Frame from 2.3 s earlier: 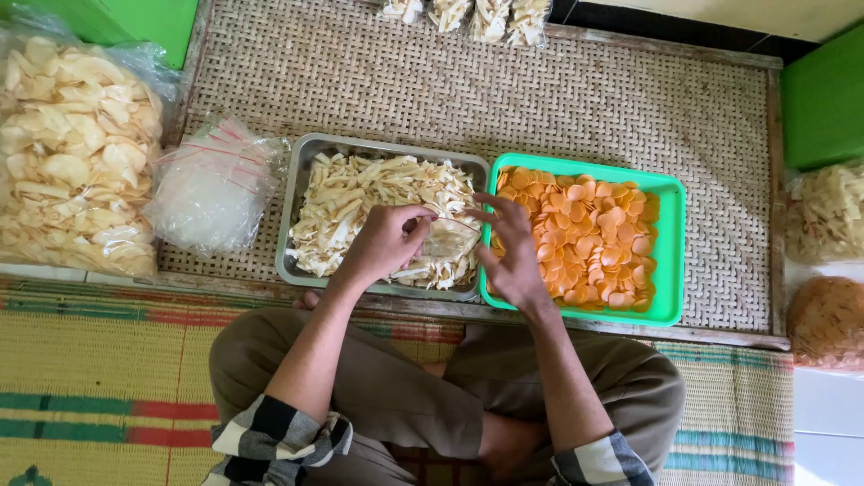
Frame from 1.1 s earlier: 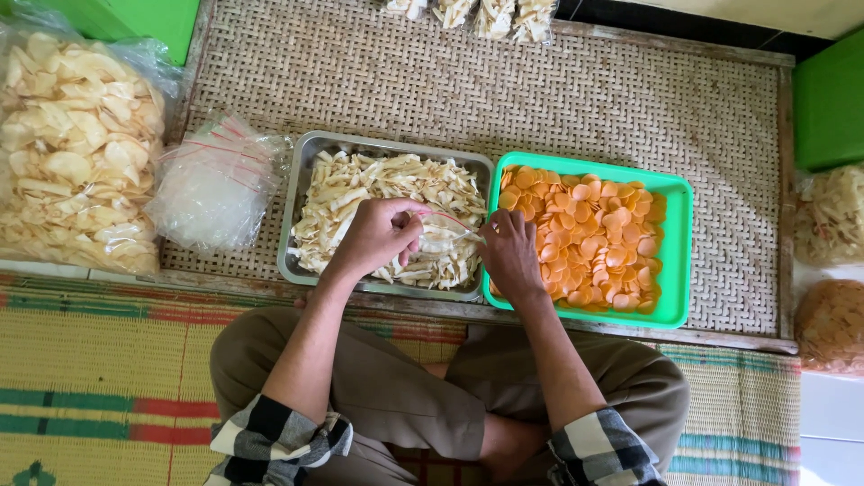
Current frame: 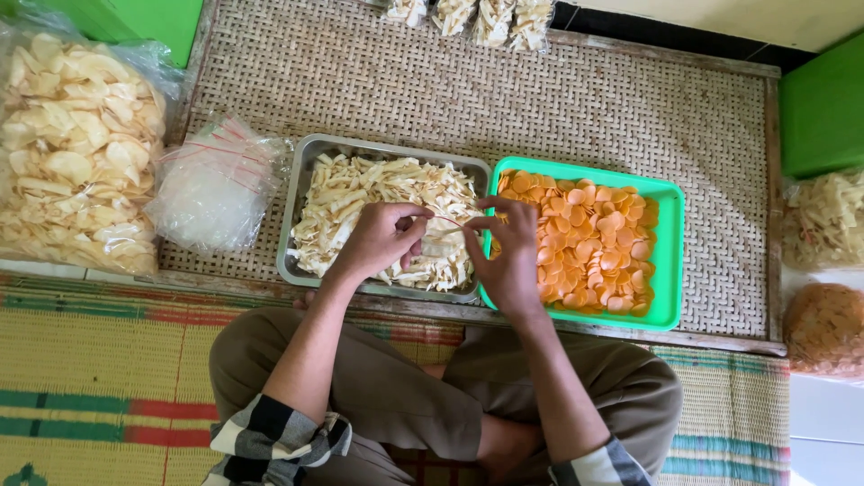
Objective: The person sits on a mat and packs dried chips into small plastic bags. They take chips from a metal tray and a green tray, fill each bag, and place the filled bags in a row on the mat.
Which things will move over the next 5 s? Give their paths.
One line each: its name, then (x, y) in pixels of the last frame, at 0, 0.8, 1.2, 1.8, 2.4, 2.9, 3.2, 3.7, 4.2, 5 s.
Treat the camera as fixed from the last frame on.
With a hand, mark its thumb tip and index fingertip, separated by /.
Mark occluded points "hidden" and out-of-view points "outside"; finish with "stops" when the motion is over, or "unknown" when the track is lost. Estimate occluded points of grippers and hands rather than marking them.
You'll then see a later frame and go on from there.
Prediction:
right hand: (465, 229)/(469, 227) (436, 266)/(429, 241) (481, 253)/(479, 231) (478, 253)/(475, 244) (485, 243)/(485, 241) (506, 233)/(503, 231) (466, 234)/(463, 229) (449, 230)/(447, 231) (453, 248)/(436, 230) (466, 268)/(463, 246)

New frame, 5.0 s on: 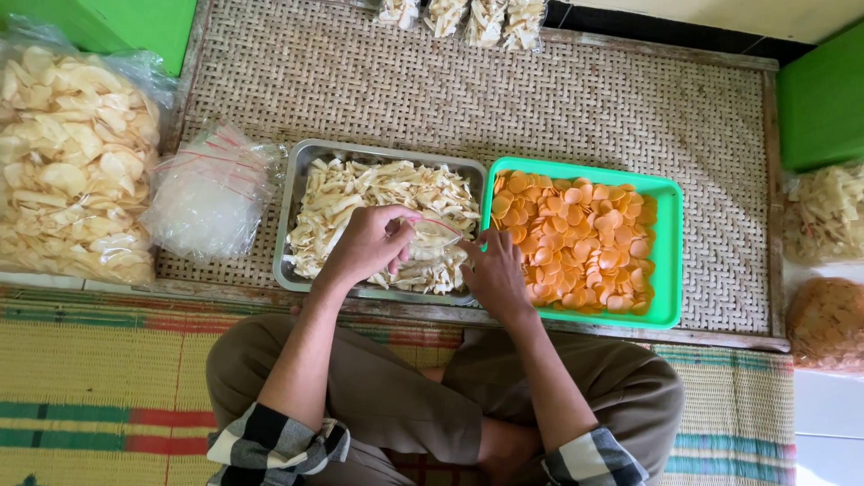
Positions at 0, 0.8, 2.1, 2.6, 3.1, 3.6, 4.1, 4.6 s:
right hand: (463, 269)/(460, 248) (489, 239)/(487, 236) (446, 266)/(433, 241) (456, 255)/(447, 241) (459, 255)/(456, 251) (486, 244)/(484, 225) (476, 258)/(476, 246) (471, 258)/(470, 249)

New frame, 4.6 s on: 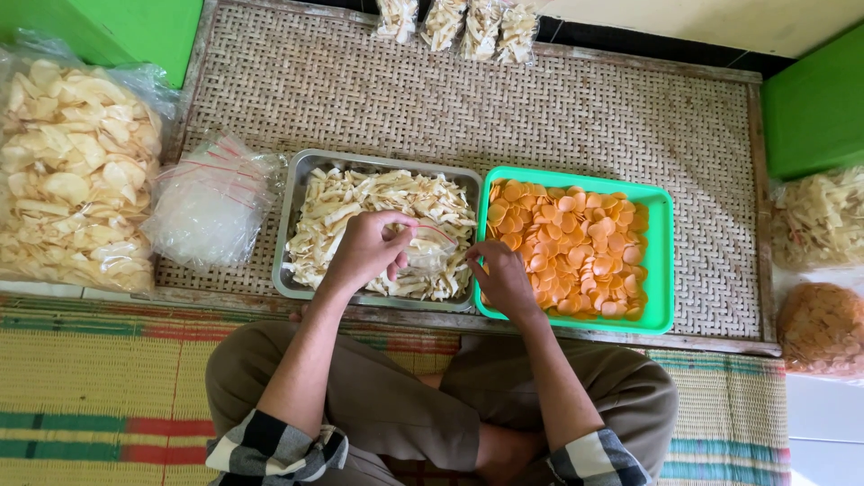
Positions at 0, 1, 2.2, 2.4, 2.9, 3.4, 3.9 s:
right hand: (468, 265)/(467, 257) (471, 261)/(469, 254) (446, 247)/(444, 249) (447, 266)/(447, 265) (449, 278)/(427, 248) (474, 272)/(465, 260) (464, 269)/(463, 268)

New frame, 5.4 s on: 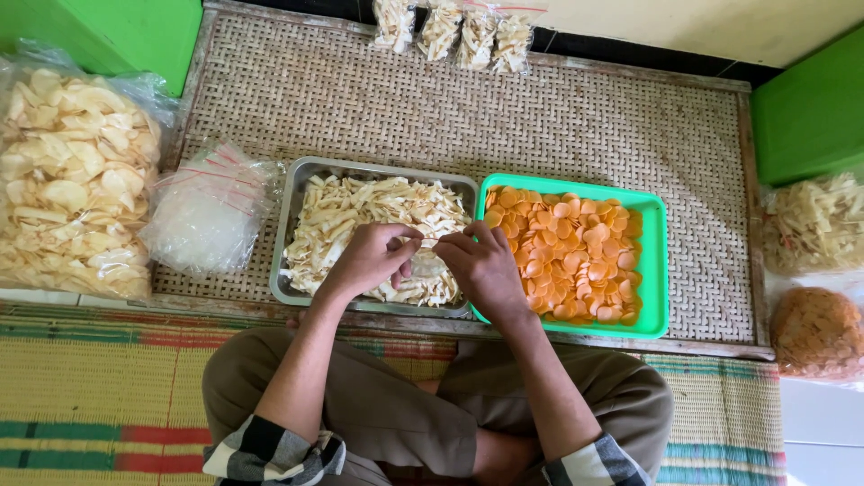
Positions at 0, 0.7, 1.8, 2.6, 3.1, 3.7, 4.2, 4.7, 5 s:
left hand: (421, 245)/(424, 241) (424, 248)/(427, 244) (420, 257)/(433, 249) (420, 259)/(429, 247) (411, 247)/(404, 247) (400, 237)/(408, 234) (407, 243)/(414, 240) (418, 248)/(421, 244) (414, 251)/(425, 244)
right hand: (444, 249)/(437, 253) (440, 252)/(445, 260) (459, 265)/(448, 264) (457, 254)/(438, 245) (455, 288)/(455, 270) (451, 279)/(455, 277) (463, 261)/(465, 259) (455, 257)/(455, 255) (436, 255)/(438, 258)

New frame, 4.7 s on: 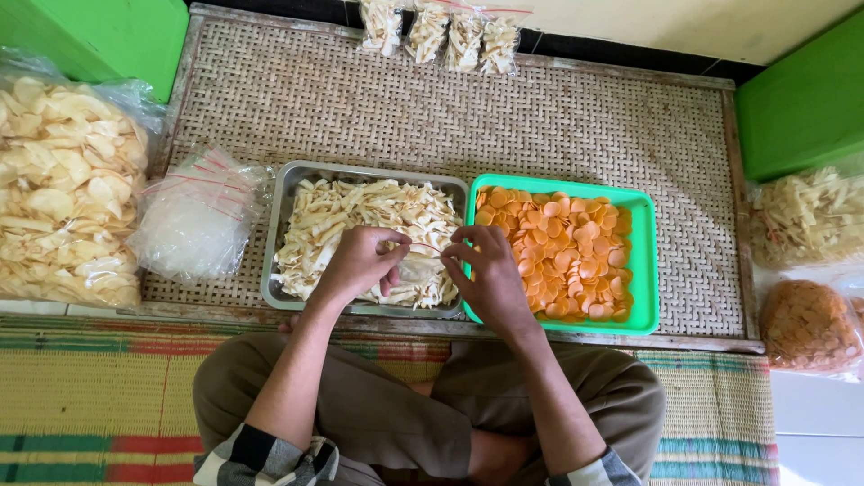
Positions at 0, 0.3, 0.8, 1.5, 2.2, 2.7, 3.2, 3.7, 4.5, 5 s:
right hand: (446, 260)/(446, 257) (428, 258)/(429, 260) (431, 281)/(422, 260) (433, 276)/(427, 281) (446, 275)/(449, 275) (459, 278)/(464, 259) (450, 291)/(452, 283) (451, 278)/(449, 274) (438, 253)/(441, 254) (444, 286)/(425, 260)

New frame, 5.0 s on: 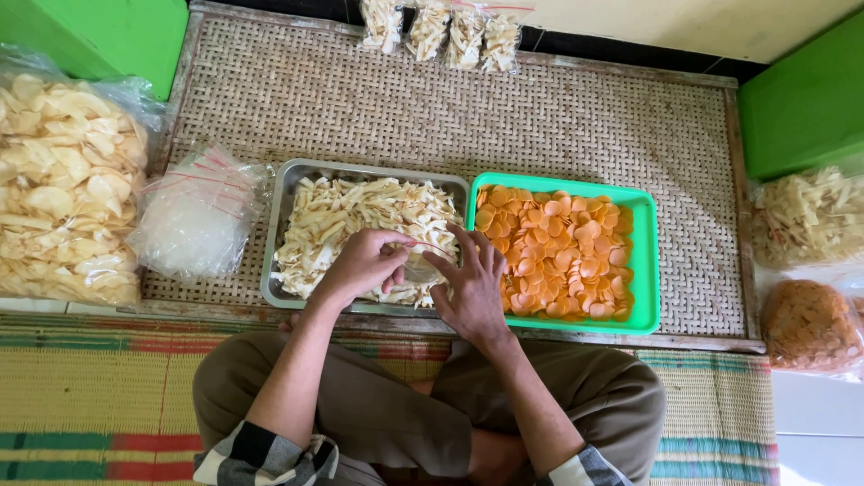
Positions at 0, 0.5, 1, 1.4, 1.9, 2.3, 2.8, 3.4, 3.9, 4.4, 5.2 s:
right hand: (446, 285)/(427, 259) (463, 276)/(440, 248) (461, 273)/(454, 266) (451, 276)/(453, 272) (451, 265)/(456, 267) (455, 265)/(455, 258) (438, 261)/(442, 251) (440, 262)/(443, 263) (438, 290)/(425, 273) (468, 272)/(461, 255) (457, 271)/(455, 267)

